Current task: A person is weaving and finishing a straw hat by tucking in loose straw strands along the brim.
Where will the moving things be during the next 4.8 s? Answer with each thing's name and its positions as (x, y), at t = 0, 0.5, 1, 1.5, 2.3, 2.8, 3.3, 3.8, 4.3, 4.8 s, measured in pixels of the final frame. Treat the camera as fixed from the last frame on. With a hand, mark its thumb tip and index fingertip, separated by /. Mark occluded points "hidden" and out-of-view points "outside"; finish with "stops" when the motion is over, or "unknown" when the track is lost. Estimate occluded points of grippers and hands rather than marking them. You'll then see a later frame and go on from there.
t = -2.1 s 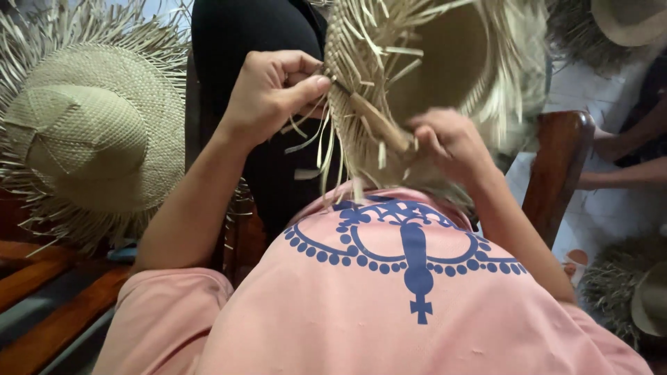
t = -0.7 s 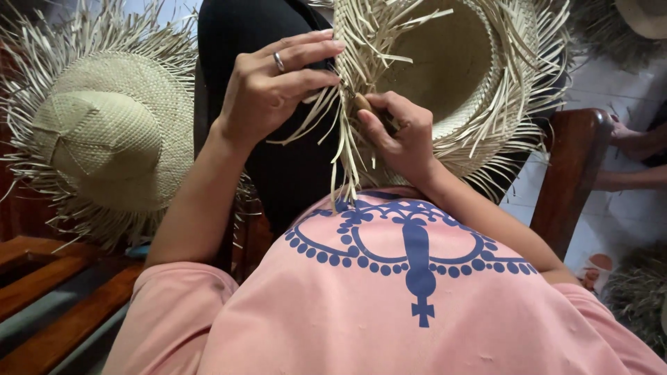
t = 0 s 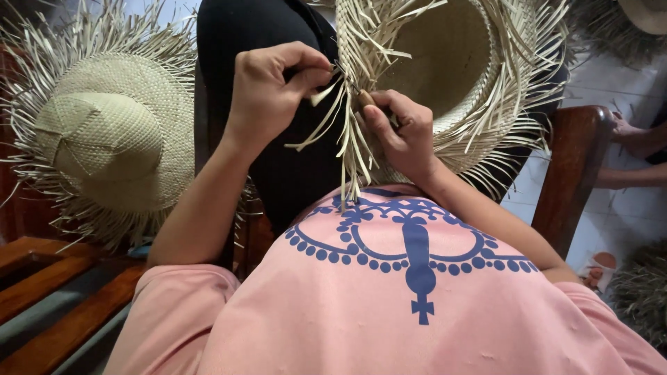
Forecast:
wooden-handled weaving needle: (364, 98) (361, 102) (363, 103) (361, 107) (365, 104) (363, 98) (365, 102) (382, 121) (399, 134) (428, 115)
left hand: (332, 73)/(329, 70) (337, 64)/(323, 53) (324, 59)/(333, 64) (328, 70)/(319, 71) (343, 82)/(348, 84) (342, 80)/(348, 80) (343, 82)/(348, 79) (340, 78)/(343, 63) (338, 77)/(345, 75) (343, 85)/(350, 84)
right hand: (368, 108)/(365, 107) (357, 115)/(361, 108) (359, 114)/(370, 98) (358, 117)/(367, 106) (369, 118)/(374, 108) (382, 132)/(366, 97) (385, 138)/(372, 104) (402, 152)/(386, 122) (401, 152)/(398, 127) (404, 109)/(397, 110)

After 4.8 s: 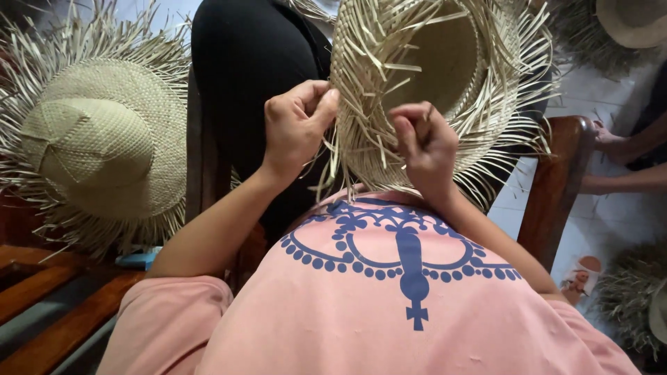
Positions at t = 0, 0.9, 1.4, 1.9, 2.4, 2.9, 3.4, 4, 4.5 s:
woven straw hat with loose fringe: (434, 83) (433, 84) (428, 88) (425, 89) stops
wooden-handled weaving needle: (419, 125) (395, 103) (359, 114) (358, 111) (356, 111) (357, 109) (352, 106) stops
left hand: (335, 95)/(343, 94) (335, 104)/(341, 102) (337, 102)/(342, 103) (337, 102)/(342, 100) (337, 99)/(342, 100) (334, 98)/(340, 102) (334, 97)/(341, 97) (332, 98)/(341, 94) (324, 85)/(332, 96)
right hand: (395, 119)/(389, 120) (389, 117)/(392, 73) (379, 135)/(367, 118) (379, 133)/(368, 114) (378, 132)/(366, 115) (379, 132)/(366, 111) (372, 129)/(364, 110) (374, 118)/(357, 106) (364, 122)/(356, 105)

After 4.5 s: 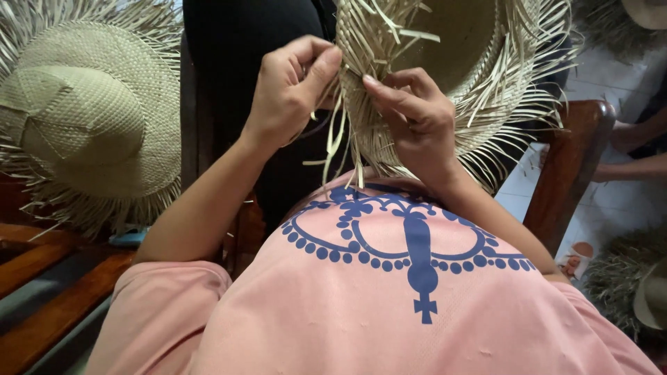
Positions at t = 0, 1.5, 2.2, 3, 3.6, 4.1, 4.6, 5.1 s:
wooden-handled weaving needle: (362, 77) (365, 66) (362, 75) (360, 84) (359, 84) (358, 85) (363, 91) (374, 104)
left hand: (337, 54)/(344, 68) (320, 46)/(337, 41) (334, 92)/(340, 104) (342, 72)/(337, 69) (333, 54)/(338, 62) (348, 86)/(328, 126) (353, 80)/(340, 111) (346, 75)/(352, 61)
right hand: (377, 99)/(370, 80) (375, 94)/(379, 66) (369, 99)/(372, 73) (370, 107)/(369, 84) (374, 105)/(369, 80) (379, 106)/(367, 84) (375, 113)/(367, 92) (395, 142)/(377, 103)

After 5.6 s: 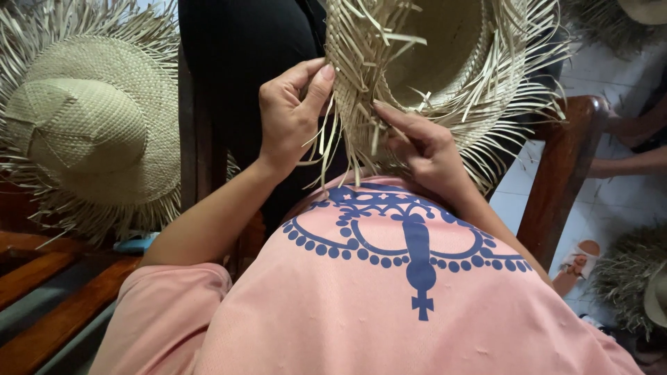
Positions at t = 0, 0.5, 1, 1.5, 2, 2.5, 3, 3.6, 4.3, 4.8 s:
wooden-handled weaving needle: (379, 112) (419, 108) (422, 94) (380, 83) (357, 89) (353, 81) stops
left hand: (332, 71)/(341, 61) (328, 55)/(331, 73) (326, 43)/(332, 61) (338, 73)/(336, 80) (326, 74)/(324, 87) (328, 72)/(322, 89) (334, 72)/(336, 77) (334, 73)/(335, 78) (333, 56)/(340, 59) (335, 58)/(325, 86)
right hand: (391, 145)/(380, 107) (418, 116)/(425, 125) (412, 105)/(408, 104) (349, 84)/(359, 90) (373, 107)/(365, 86) (368, 100)/(359, 82) (363, 102)/(361, 85) (366, 100)/(360, 84) (366, 103)/(362, 87) (367, 99)/(359, 82)

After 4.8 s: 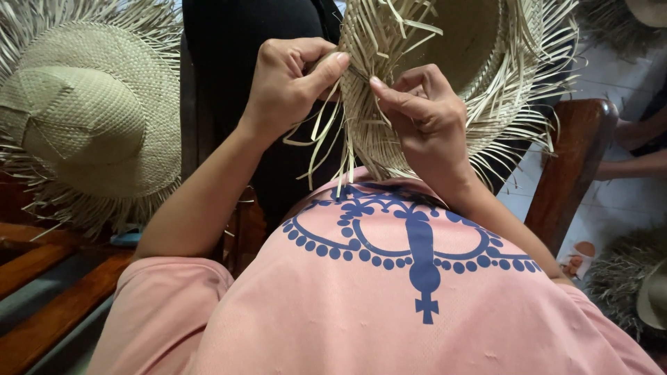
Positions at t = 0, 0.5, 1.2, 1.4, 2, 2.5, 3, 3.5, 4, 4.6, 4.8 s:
woven straw hat with loose fringe: (450, 65) (450, 64) (443, 61) (443, 61) (439, 61) (439, 62) (439, 59) (441, 60) (452, 52) (466, 49) (470, 43)
wooden-handled weaving needle: (367, 79) (367, 79) (360, 76) (360, 73) (358, 71) (355, 68) (355, 74) (353, 70) (366, 76) (375, 80) (376, 74)
left hand: (349, 56)/(338, 84) (348, 55)/(341, 80) (343, 56)/(334, 80) (342, 56)/(342, 72) (341, 68)/(345, 74) (337, 41)/(338, 58) (337, 47)/(338, 64) (347, 70)/(333, 76) (351, 74)/(341, 78) (357, 81)/(352, 67) (347, 72)/(354, 61)
right hand: (380, 99)/(373, 81) (380, 99)/(374, 84) (371, 103)/(371, 86) (372, 97)/(370, 83) (373, 94)/(366, 75) (368, 89)/(366, 73) (371, 88)/(364, 82) (367, 85)/(364, 70) (382, 102)/(377, 82) (386, 104)/(380, 84) (390, 101)/(387, 77)

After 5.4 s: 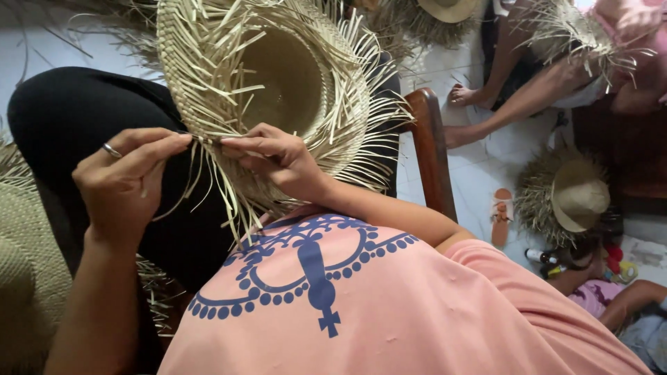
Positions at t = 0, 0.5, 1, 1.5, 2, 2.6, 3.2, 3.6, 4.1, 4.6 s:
woven straw hat with loose fringe: (273, 99) (275, 98) (271, 99) (268, 100) (274, 99) (270, 101) (251, 125) (251, 125) (250, 124) (244, 131)
wooden-handled weaving needle: (217, 141) (216, 141) (216, 144) (221, 148) (223, 149) (223, 150) (218, 160) (220, 158) (221, 158) (215, 165)
left hand: (175, 134)/(185, 137) (172, 138)/(194, 151) (160, 163)/(189, 182) (169, 135)/(195, 139) (185, 142)/(205, 146) (190, 148)/(197, 154) (170, 166)/(162, 165) (171, 168)/(168, 161) (170, 167)/(173, 167) (168, 164)/(158, 163)
right hand: (245, 161)/(227, 138) (239, 162)/(225, 139) (242, 164)/(227, 140) (248, 166)/(231, 145) (248, 169)/(234, 148) (248, 169)/(231, 147) (240, 178)/(223, 158) (237, 182)/(224, 158) (239, 180)/(224, 158) (235, 186)/(219, 164)

